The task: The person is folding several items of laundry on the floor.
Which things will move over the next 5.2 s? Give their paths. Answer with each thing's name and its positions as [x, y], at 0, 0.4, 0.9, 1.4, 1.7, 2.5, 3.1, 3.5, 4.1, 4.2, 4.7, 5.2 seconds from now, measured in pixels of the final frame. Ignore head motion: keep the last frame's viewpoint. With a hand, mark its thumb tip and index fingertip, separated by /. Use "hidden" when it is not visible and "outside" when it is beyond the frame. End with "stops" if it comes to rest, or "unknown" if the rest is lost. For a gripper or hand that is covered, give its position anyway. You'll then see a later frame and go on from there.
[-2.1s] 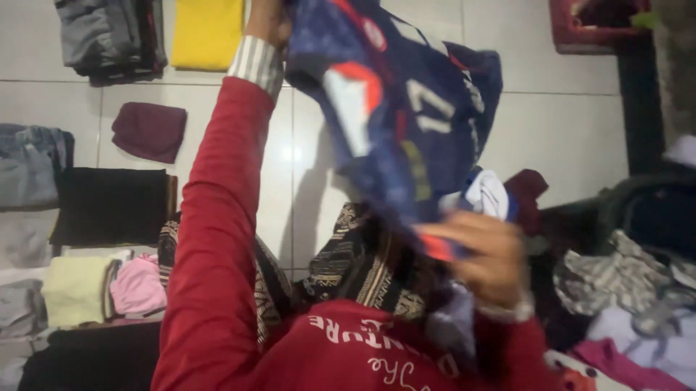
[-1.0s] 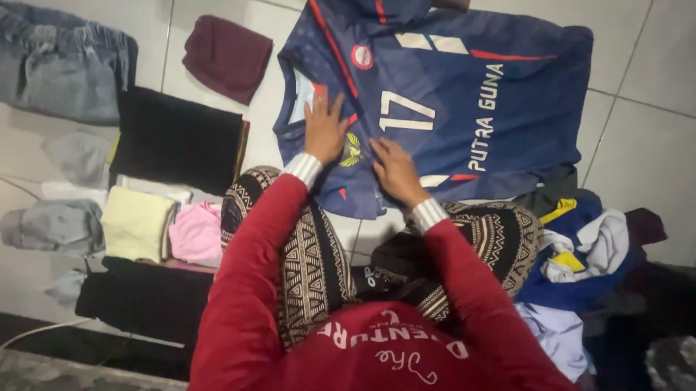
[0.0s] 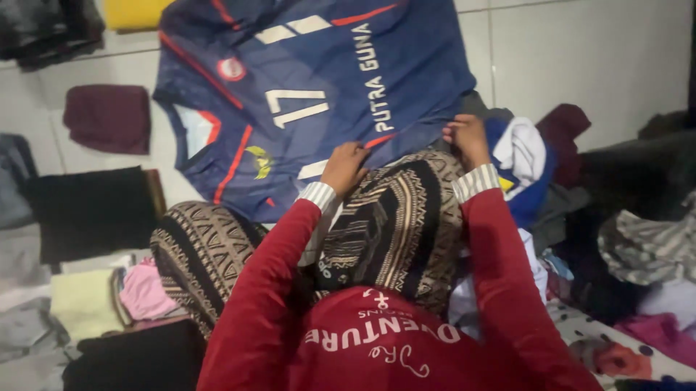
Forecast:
navy blue number 17 sports jersey: [315, 98] [306, 101] [308, 100] [311, 101] [308, 103] [312, 109] [307, 124] [299, 127] [287, 114] [281, 106] stops
left hand: [367, 171]/[369, 150] [367, 157]/[364, 151] [361, 152]/[360, 151] [382, 165]/[382, 145] [381, 160]/[386, 148] [355, 186]/[353, 174] [287, 206]/[281, 198] [242, 238]/[249, 220] [165, 171]/[164, 158] [162, 167]/[160, 158] [157, 178]/[155, 174] [176, 194]/[177, 186]
right hand: [454, 123]/[455, 114] [439, 122]/[446, 108] [416, 110]/[440, 81] [461, 124]/[468, 109] [461, 126]/[466, 123] [470, 154]/[464, 139] [470, 172]/[454, 153] [479, 158]/[467, 154] [442, 110]/[442, 111] [435, 104]/[440, 104] [442, 88]/[446, 78] [231, 124]/[229, 106]

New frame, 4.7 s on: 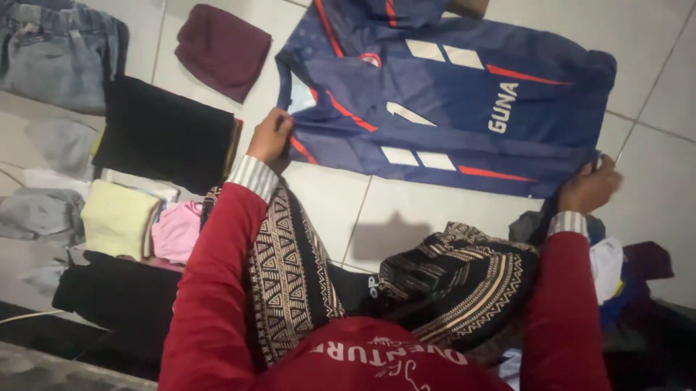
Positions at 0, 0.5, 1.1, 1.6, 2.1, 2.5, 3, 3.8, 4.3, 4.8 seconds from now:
navy blue number 17 sports jersey: [440, 109] [443, 110] [434, 106] [436, 108] [437, 103] [442, 104] [452, 116] [452, 111] stops
left hand: [292, 124]/[288, 119] [300, 145]/[301, 138] [299, 144]/[286, 142] [295, 146]/[292, 146] [322, 149]/[323, 138] [342, 158]/[346, 149] [359, 174]/[361, 163] [509, 209]/[524, 183] [506, 208]/[522, 182] [522, 160]/[529, 135]
right hand: [590, 164]/[597, 157] [387, 108]/[395, 92] [383, 98]/[395, 81] [345, 78]/[344, 70] [412, 129]/[411, 124] [448, 180]/[444, 172] [522, 186]/[525, 175] [588, 196]/[589, 203] [611, 188]/[616, 189] [584, 173]/[598, 180]

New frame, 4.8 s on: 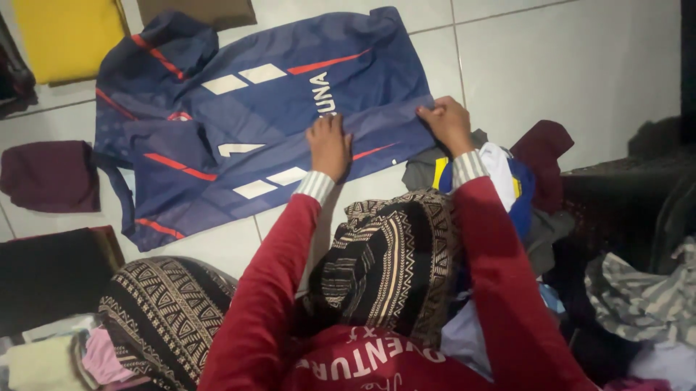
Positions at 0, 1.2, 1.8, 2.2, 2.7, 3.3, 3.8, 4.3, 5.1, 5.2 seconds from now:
navy blue number 17 sports jersey: [264, 127] [262, 125] [250, 126] [254, 127] [231, 139] [235, 132] [226, 135] [218, 136] [222, 142] [219, 144]
left hand: [351, 135]/[340, 110] [303, 129]/[300, 126] [299, 115]/[291, 115] [302, 141]/[291, 126] [238, 196]/[220, 170] [131, 197]/[121, 196] [126, 190]/[112, 189] [109, 197]/[93, 193] [207, 200]/[176, 183] [231, 207]/[208, 182]
right hand: [418, 110]/[436, 108] [411, 86]/[418, 84] [420, 109]/[438, 83] [395, 121]/[406, 95] [257, 178]/[249, 153] [195, 168]/[200, 157] [204, 153]/[195, 144] [206, 163]/[204, 152] [271, 146]/[258, 136] [268, 150]/[262, 140]

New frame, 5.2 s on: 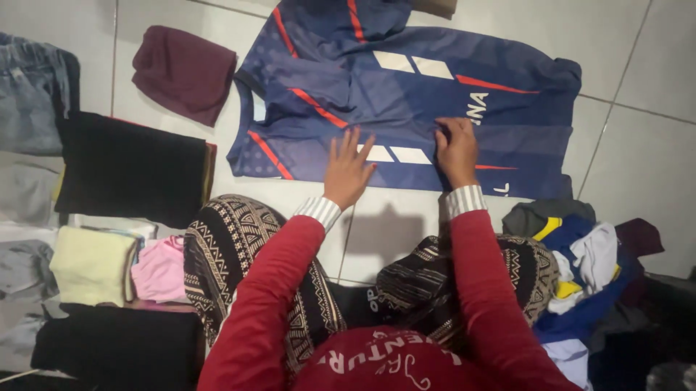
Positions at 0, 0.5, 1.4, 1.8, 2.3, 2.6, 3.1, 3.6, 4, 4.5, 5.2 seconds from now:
navy blue number 17 sports jersey: [400, 106] [400, 106] [394, 120] [396, 123] [394, 116] [401, 112] [394, 112] [393, 110] [391, 110] [399, 115] [418, 128]
left hand: [376, 166]/[371, 135] [309, 143]/[292, 113] [274, 150]/[271, 140] [265, 123]/[308, 130] [276, 116]/[285, 116] [280, 117]/[286, 116] [297, 131]/[281, 100] [305, 151]/[289, 103] [311, 168]/[302, 113] [323, 179]/[326, 169] [330, 178]/[333, 169]
right hand: [437, 132]/[439, 121] [381, 145]/[377, 128] [354, 141]/[355, 121] [336, 107]/[337, 88] [350, 142]/[361, 153] [351, 139]/[358, 147] [352, 140]/[350, 122] [355, 133]/[362, 112] [342, 146]/[344, 124] [423, 186]/[413, 166] [507, 204]/[505, 199]

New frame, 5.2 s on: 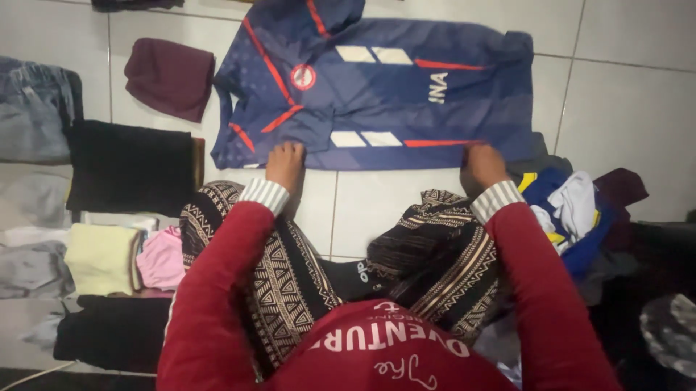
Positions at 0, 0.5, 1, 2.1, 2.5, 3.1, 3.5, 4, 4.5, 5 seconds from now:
navy blue number 17 sports jersey: [372, 96] [363, 109] [351, 121] [369, 89] [364, 93] [379, 90] [392, 75] [373, 85] [361, 87] [374, 86]
left hand: [297, 155]/[298, 146] [369, 152]/[373, 139] [462, 79]/[467, 53] [454, 73]/[456, 64] [448, 71]/[454, 61] [442, 94]/[453, 85] [453, 39]/[455, 14] [464, 101]/[468, 72] [483, 102]/[491, 74] [422, 58]/[429, 40]
right hand: [467, 159]/[466, 155] [506, 128]/[505, 126] [497, 84]/[509, 70] [499, 93]/[527, 57] [516, 100]/[511, 102] [538, 105]/[534, 93] [572, 33]/[589, 17] [497, 93]/[519, 68] [508, 86]/[520, 79] [490, 61]/[491, 44]

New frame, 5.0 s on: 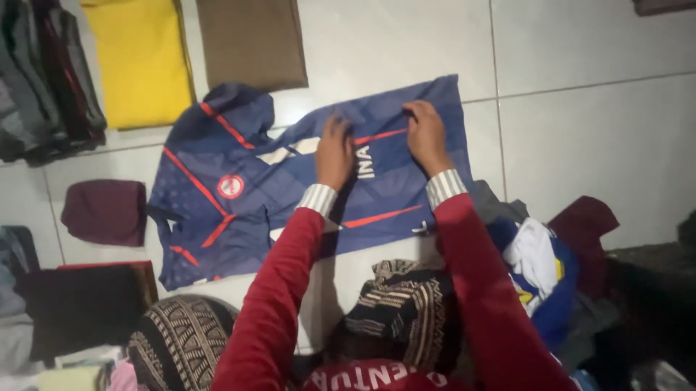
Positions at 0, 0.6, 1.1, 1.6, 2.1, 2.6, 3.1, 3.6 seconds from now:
navy blue number 17 sports jersey: [310, 179] [306, 191] [318, 201] [313, 210] [309, 229] [306, 231] [301, 216] [296, 225]
left hand: [347, 137]/[346, 119] [314, 137]/[311, 132] [339, 211]/[341, 201] [338, 225]/[338, 217] [269, 225]/[270, 215] [215, 231]/[238, 213] [218, 227]/[216, 220] [212, 259]/[196, 249]
right hand: [414, 117]/[408, 102] [436, 105]/[435, 98] [467, 177]/[464, 173] [471, 191]/[459, 186] [324, 190]/[319, 181] [252, 195]/[255, 184] [268, 270]/[255, 269] [256, 239]/[245, 230]

